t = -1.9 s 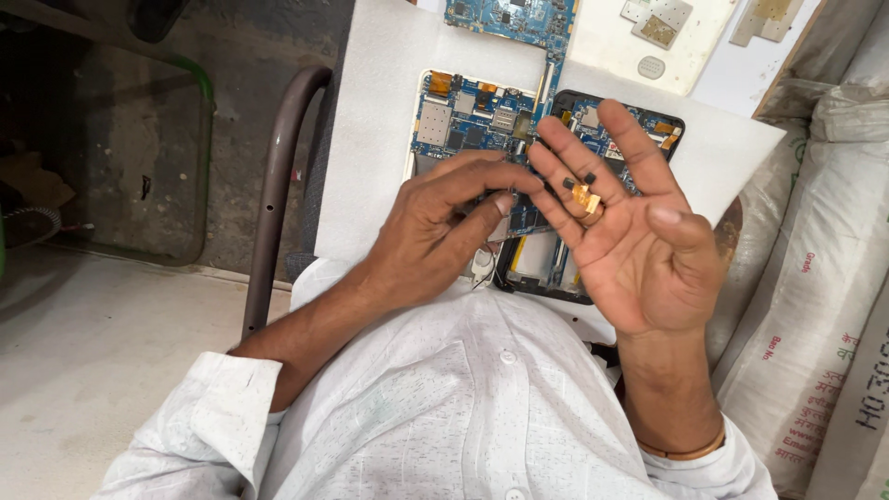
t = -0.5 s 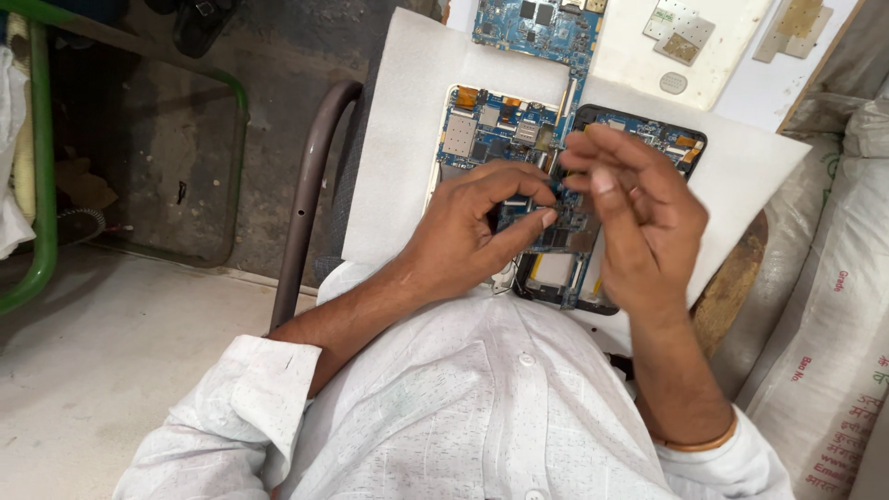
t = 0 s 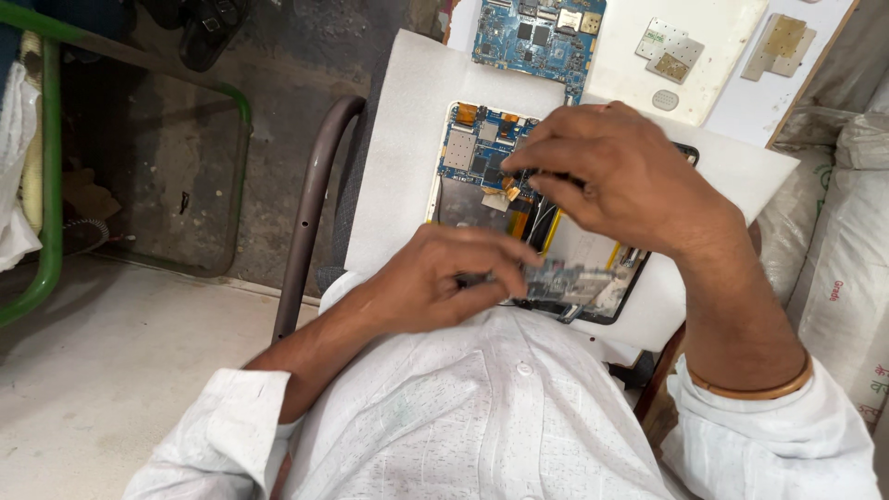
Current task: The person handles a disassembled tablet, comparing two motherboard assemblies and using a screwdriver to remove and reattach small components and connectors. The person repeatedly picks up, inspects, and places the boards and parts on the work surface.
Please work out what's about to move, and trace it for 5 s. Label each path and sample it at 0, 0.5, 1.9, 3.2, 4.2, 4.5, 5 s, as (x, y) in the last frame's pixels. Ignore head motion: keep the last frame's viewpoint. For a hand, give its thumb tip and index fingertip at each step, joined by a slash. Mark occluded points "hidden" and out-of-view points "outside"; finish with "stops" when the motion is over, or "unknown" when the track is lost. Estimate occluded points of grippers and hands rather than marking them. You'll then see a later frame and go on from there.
blue L-shaped motherboard with thin wires: (558, 281) (509, 231) (543, 273) (536, 263) (531, 275) (538, 271) (539, 277)
small camera module with orange flex cable: (511, 189) hidden (548, 247) (527, 235) (534, 233) (532, 234) (543, 240)
left hand: (504, 287)/(517, 287) (462, 227)/(469, 178) (517, 270)/(533, 221) (509, 250)/(523, 205) (515, 251)/(520, 246) (506, 240)/(515, 238) (503, 241)/(518, 228)
right hand: (533, 188)/(513, 167) (525, 205)/(520, 176) (562, 259)/(564, 229) (545, 243)/(545, 231) (535, 247)/(549, 232) (537, 256)/(548, 220) (555, 253)/(563, 241)

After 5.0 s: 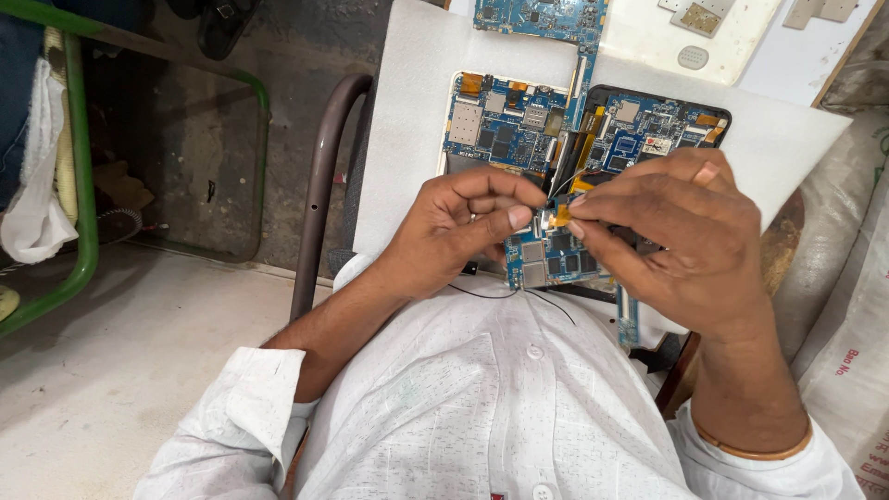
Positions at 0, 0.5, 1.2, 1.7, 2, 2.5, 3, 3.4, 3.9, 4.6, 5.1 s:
small camera module with orange flex cable: (561, 212) (561, 228) (558, 226) (558, 227) (561, 227) (556, 227) (562, 231) stops
left hand: (520, 216)/(536, 201) (522, 223)/(541, 202) (527, 245)/(542, 202) (528, 247)/(546, 202) (529, 246)/(548, 204) (537, 250)/(547, 204) (542, 257)/(556, 203) (537, 255)/(556, 204) (536, 249)/(552, 208) (530, 239)/(553, 197) (530, 247)/(553, 213)
right hand: (575, 226)/(583, 213) (575, 250)/(578, 225) (576, 243)/(578, 224) (575, 241)/(577, 224) (577, 243)/(577, 224) (569, 242)/(575, 223) (578, 246)/(583, 227) (583, 246)/(590, 226) (576, 245)/(581, 229) (579, 246)/(584, 225) (582, 251)/(583, 224)

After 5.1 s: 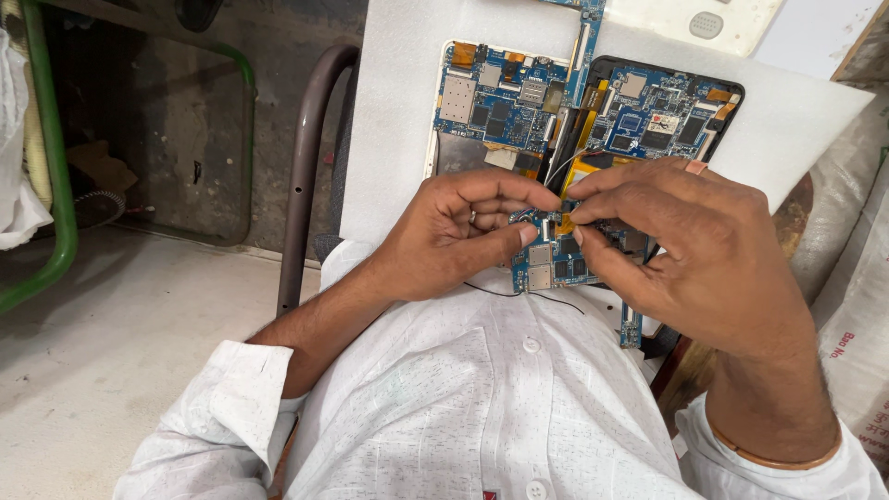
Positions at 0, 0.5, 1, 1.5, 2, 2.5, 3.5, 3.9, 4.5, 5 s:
small camera module with orange flex cable: (565, 219) (557, 229) (562, 233) (562, 218) (561, 222) (564, 218) (587, 206) (578, 211) (570, 210) (562, 205)
left hand: (526, 235)/(550, 200) (547, 246)/(553, 211) (537, 257)/(558, 207) (536, 250)/(557, 199) (525, 235)/(549, 191) (525, 233)/(548, 191) (523, 230)/(545, 189) (528, 235)/(550, 181) stops
right hand: (580, 240)/(582, 211) (570, 249)/(573, 226) (581, 255)/(579, 226) (574, 238)/(581, 208) (567, 246)/(570, 223) (579, 236)/(580, 208) (594, 216)/(612, 211) (581, 229)/(600, 225) (581, 228)/(598, 227) (561, 220)/(568, 217)

